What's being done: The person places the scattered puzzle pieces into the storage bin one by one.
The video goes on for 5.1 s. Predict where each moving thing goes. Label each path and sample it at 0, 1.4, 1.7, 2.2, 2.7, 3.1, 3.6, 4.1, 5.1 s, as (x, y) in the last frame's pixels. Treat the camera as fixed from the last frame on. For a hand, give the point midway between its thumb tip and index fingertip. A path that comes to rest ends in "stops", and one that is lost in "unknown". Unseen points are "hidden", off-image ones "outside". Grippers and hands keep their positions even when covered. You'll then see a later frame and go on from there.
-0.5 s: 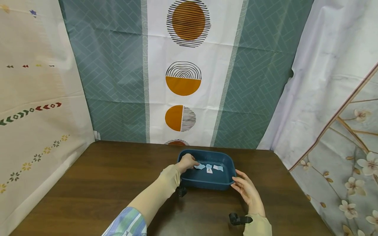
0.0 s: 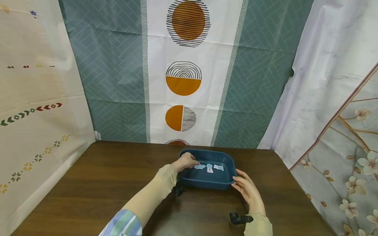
left hand: (196, 162) (168, 162) (166, 166) (163, 172) (164, 173) (164, 174) (161, 171) (159, 171) (157, 169)

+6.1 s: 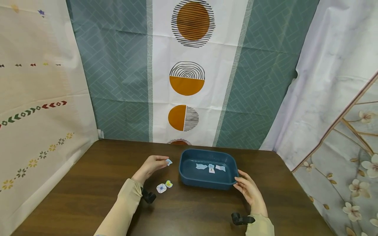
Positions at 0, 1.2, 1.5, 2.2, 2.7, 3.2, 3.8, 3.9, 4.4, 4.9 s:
small light blue puzzle piece: (169, 162) (192, 157) (193, 159) (194, 163) (193, 165) stops
left hand: (166, 161) (190, 155) (190, 157) (191, 160) (190, 161) (190, 165) (194, 158) (193, 157) (181, 156) (166, 168)

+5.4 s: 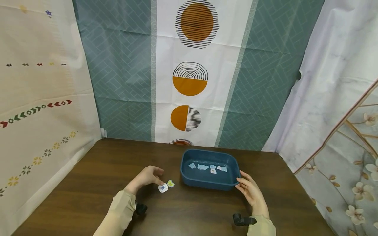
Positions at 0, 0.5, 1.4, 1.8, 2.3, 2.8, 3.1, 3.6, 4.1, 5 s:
round white puzzle piece with blue star: (163, 188) (163, 188) (163, 187) (161, 181) (160, 179) (161, 181) (160, 182) (163, 176) (178, 166) (215, 166)
left hand: (162, 179) (161, 187) (161, 189) (160, 184) (159, 182) (160, 183) (160, 183) (162, 177) (177, 166) (213, 166)

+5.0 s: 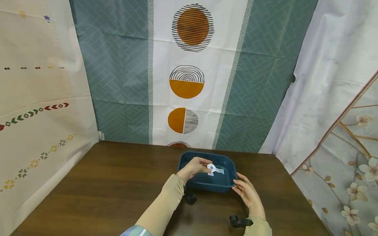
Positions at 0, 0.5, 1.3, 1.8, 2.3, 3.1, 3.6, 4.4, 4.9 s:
round white puzzle piece with blue star: (211, 168) (219, 175) (219, 182) stops
left hand: (210, 167) (219, 175) (219, 183) (217, 178) (207, 171) (174, 169) (167, 182) (166, 188) (166, 189)

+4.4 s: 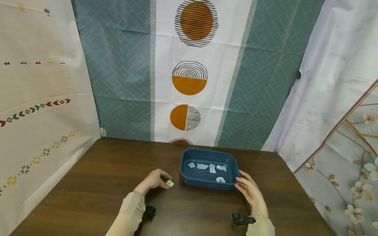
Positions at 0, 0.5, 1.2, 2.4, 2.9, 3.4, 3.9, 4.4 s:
yellow-green puzzle piece: (170, 183) (170, 184) (168, 176) (178, 166) (196, 165) (208, 168) (210, 173) (209, 177)
left hand: (168, 185) (168, 186) (167, 178) (177, 166) (195, 166) (207, 169) (209, 173) (207, 176)

